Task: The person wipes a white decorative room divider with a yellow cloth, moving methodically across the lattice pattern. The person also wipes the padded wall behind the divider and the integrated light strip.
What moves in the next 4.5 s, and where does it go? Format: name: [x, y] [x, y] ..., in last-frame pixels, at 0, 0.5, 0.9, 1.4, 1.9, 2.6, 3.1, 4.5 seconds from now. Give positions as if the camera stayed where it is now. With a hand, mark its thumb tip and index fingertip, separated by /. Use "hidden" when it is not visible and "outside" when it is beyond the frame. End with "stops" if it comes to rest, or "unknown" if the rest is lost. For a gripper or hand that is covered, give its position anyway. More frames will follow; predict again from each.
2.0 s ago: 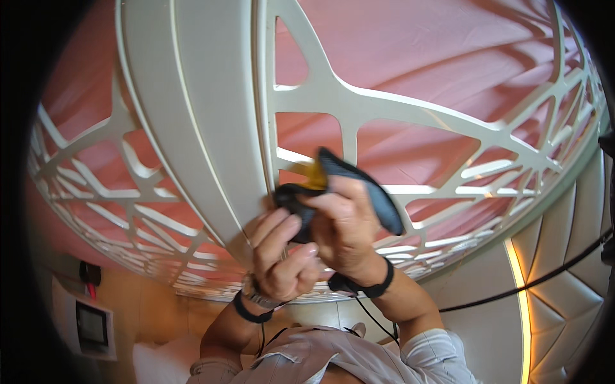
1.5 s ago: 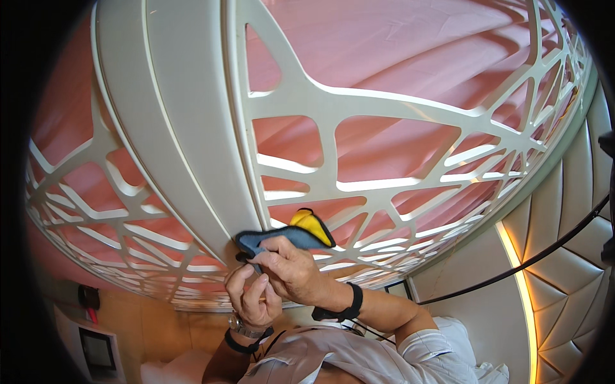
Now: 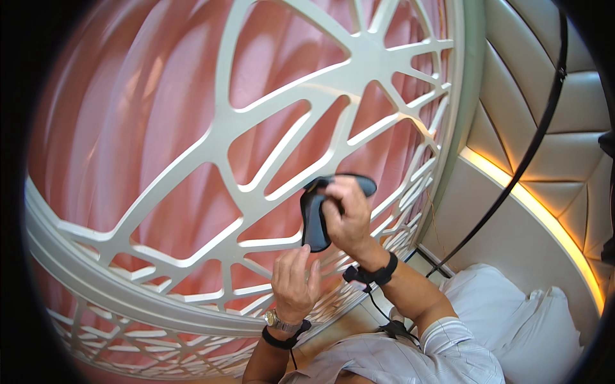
yellow and gray cleaning cloth: [325, 204] [399, 139] [409, 140] [437, 128] [417, 134] [395, 190] [409, 177] [322, 253]
left hand: [315, 263]/[305, 245] [346, 231]/[351, 218] [349, 176]/[356, 160] [338, 169]/[347, 158] [329, 176]/[344, 162] [328, 175]/[343, 161] [326, 176]/[337, 160] [280, 304]/[274, 297]
right hand: [329, 197]/[325, 188] [412, 131]/[414, 121] [422, 129]/[422, 121] [447, 119]/[450, 113] [425, 128]/[430, 122] [397, 196]/[401, 190] [418, 181]/[421, 174] [332, 248]/[329, 243]

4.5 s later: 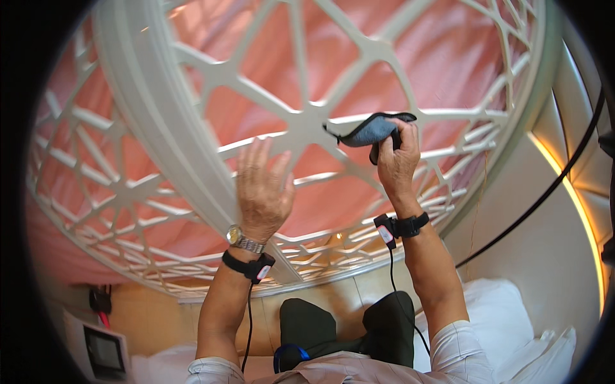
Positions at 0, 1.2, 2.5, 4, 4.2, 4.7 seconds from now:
yellow and gray cleaning cloth: [375, 132] [215, 172] [420, 119] [401, 169] [391, 154] [300, 173]
left hand: [285, 173]/[286, 149] [205, 197]/[180, 176] [327, 126]/[345, 102] [334, 129]/[339, 113] [339, 139]/[346, 119] [309, 196]/[279, 161]
right hand: [390, 130]/[390, 121] [208, 190]/[204, 181] [432, 119]/[435, 107] [400, 170]/[410, 160] [393, 150]/[405, 140] [310, 172]/[302, 153]

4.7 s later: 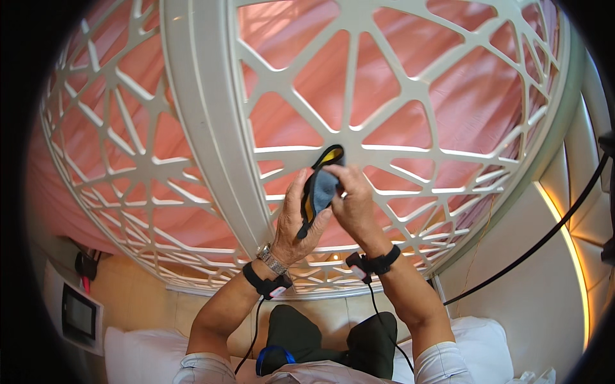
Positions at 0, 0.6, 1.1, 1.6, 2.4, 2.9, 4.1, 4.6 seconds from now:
yellow and gray cleaning cloth: [321, 187] [210, 163] [248, 195] [258, 166] [386, 157] [426, 188] [366, 189] [404, 206]
left hand: [325, 210]/[305, 173] [232, 163]/[224, 144] [270, 200]/[280, 188] [291, 165]/[287, 143] [407, 171]/[424, 157] [437, 197]/[453, 193] [364, 208]/[380, 197] [402, 221]/[416, 215]
right hand: [330, 188]/[327, 169] [348, 128]/[353, 103] [339, 117]/[334, 96] [332, 120]/[327, 95] [435, 157]/[448, 140] [455, 180]/[470, 168] [461, 185]/[463, 174] [461, 185]/[463, 174]

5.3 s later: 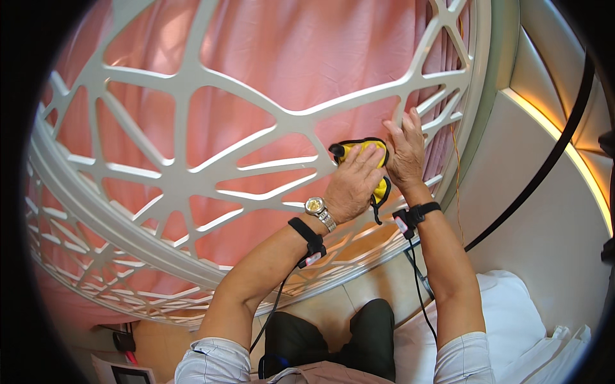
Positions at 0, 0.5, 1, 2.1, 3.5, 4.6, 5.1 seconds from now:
yellow and gray cleaning cloth: [365, 165] [349, 210] [380, 162] [397, 183] [411, 201] [357, 208] [333, 213]
left hand: [372, 182]/[381, 169] [361, 235]/[362, 199] [318, 189]/[311, 174] [310, 179]/[303, 172] [307, 181]/[300, 175] [315, 181]/[308, 175] [318, 180]/[309, 176]
right hand: [386, 138]/[385, 122] [363, 190]/[352, 188] [381, 160]/[388, 148] [402, 178]/[408, 177] [415, 193]/[419, 191] [362, 198]/[367, 196] [335, 211]/[340, 206]

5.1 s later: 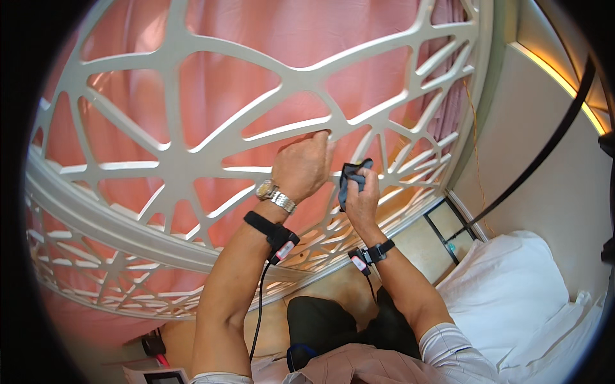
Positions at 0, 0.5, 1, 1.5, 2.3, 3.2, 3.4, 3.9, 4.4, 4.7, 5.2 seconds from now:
yellow and gray cleaning cloth: [353, 180] [348, 176] [381, 189] [385, 190] [367, 193] [380, 192] [363, 178] [298, 181] [154, 212] [118, 225] [141, 228]
left hand: [334, 144]/[324, 141] [336, 147]/[327, 140] [334, 145]/[328, 138] [333, 149]/[330, 134] [339, 155]/[334, 139] [338, 146]/[332, 135] [337, 157]/[335, 140] [241, 226]/[238, 211] [199, 251]/[181, 242] [182, 258]/[152, 253] [178, 236]/[144, 237]
right hand: [354, 177]/[358, 171] [340, 183]/[340, 175] [388, 181]/[390, 177] [391, 180]/[394, 180] [364, 187]/[367, 185] [381, 181]/[383, 182] [368, 162]/[373, 163] [295, 170]/[303, 167] [155, 214]/[150, 204] [134, 229]/[117, 228] [156, 237]/[147, 227]

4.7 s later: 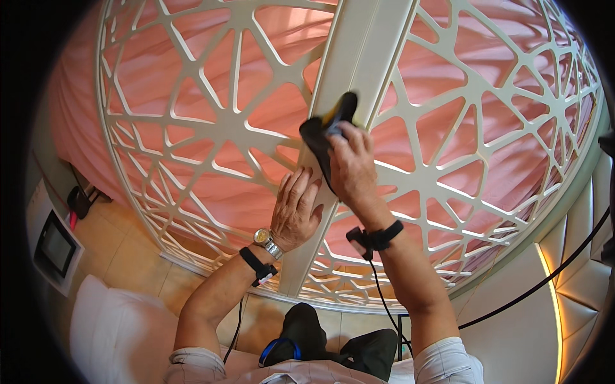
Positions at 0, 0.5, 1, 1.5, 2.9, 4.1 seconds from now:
yellow and gray cleaning cloth: [329, 132] [324, 155] [341, 134] [356, 200] [313, 243] [344, 253]
left hand: [317, 207]/[319, 181] [338, 193]/[331, 166] [339, 162]/[344, 146] [350, 216]/[358, 203] [318, 256]/[328, 245] [341, 260]/[336, 254]
right hand: [335, 153]/[331, 135] [335, 177]/[333, 161] [432, 174]/[447, 158] [397, 224]/[405, 209] [372, 219]/[379, 214] [375, 217]/[379, 214]

